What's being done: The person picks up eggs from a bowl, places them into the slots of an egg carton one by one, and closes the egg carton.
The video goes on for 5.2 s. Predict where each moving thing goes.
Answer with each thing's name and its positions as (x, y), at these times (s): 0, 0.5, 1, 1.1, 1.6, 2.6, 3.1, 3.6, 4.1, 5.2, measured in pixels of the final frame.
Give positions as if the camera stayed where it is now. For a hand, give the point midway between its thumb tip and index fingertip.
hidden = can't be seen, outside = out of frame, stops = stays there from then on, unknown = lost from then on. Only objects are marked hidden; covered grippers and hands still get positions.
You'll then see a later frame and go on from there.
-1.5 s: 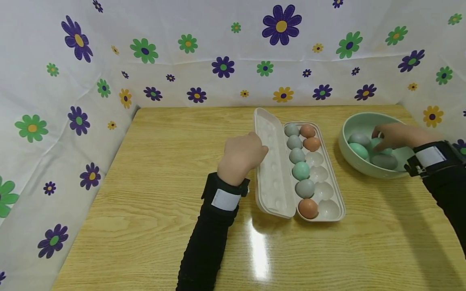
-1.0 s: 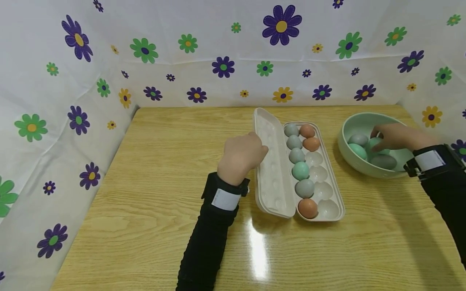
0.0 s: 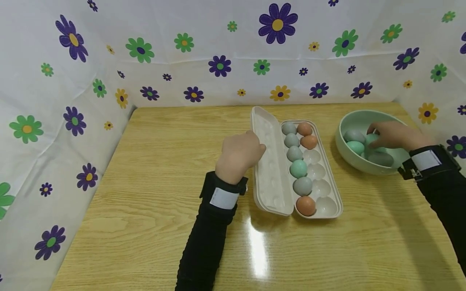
pale mint green egg: (374, 141) (373, 132) (361, 130) (357, 130) (333, 137) (310, 150) (312, 154) stops
right hand: (353, 142) (350, 134) (338, 132) (334, 133) (313, 139) (293, 150) (293, 150) (295, 152) (295, 152) (304, 146)

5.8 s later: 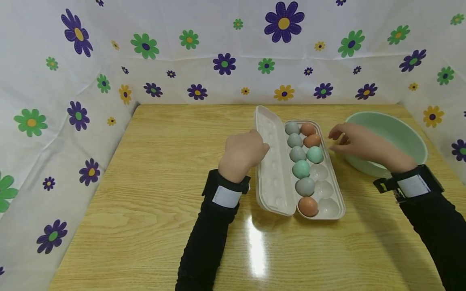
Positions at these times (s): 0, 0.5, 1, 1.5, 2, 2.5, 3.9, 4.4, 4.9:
gray egg: (383, 157) (383, 157) (383, 157) (383, 157) (378, 157) (378, 155) (369, 145) (356, 148) (346, 151)
right hand: (317, 143) (329, 141) (345, 146) (358, 149) (359, 153) (358, 154) (348, 148) (335, 150) (325, 153)

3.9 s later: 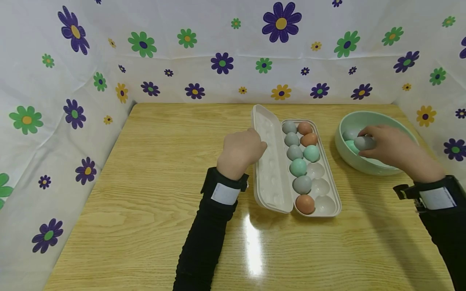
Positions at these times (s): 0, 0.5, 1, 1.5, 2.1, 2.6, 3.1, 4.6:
gray egg: (365, 143) (352, 146) (342, 149) (326, 155) (315, 162) (316, 169) stops
right hand: (344, 146) (331, 149) (322, 152) (307, 157) (298, 164) (300, 164) (301, 164) (309, 144)

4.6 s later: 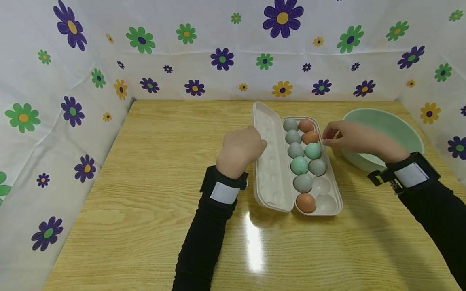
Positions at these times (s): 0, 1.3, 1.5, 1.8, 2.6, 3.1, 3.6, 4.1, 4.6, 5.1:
gray egg: hidden (352, 133) (353, 135) (354, 137) (359, 134) (360, 132) (359, 131) (347, 142) (335, 160) (327, 176)
right hand: (311, 142) (336, 132) (335, 135) (335, 137) (338, 134) (339, 134) (338, 133) (329, 143) (317, 161) (310, 176)

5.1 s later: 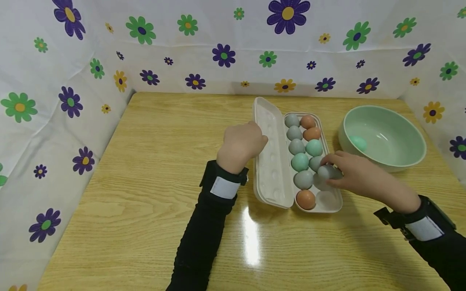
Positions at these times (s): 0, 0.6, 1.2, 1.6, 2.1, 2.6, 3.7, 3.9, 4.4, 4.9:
gray egg: (328, 173) (323, 181) stops
right hand: (311, 173) (309, 179) (309, 178) (309, 178) (309, 178) (309, 178) (339, 125) (338, 126) (335, 132) (336, 137)

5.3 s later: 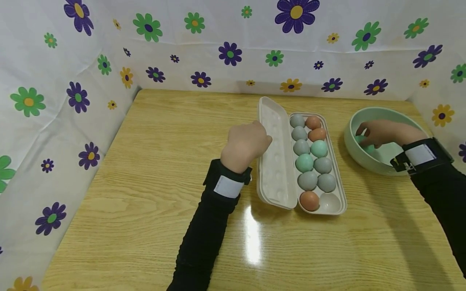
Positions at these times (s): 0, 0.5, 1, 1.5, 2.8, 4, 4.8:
bright mint green egg: (365, 144) (364, 144) (364, 143) (363, 143) (371, 138) (364, 157) (344, 181)
right hand: (343, 141) (343, 142) (342, 142) (342, 141) (349, 139) (342, 158) (323, 183)

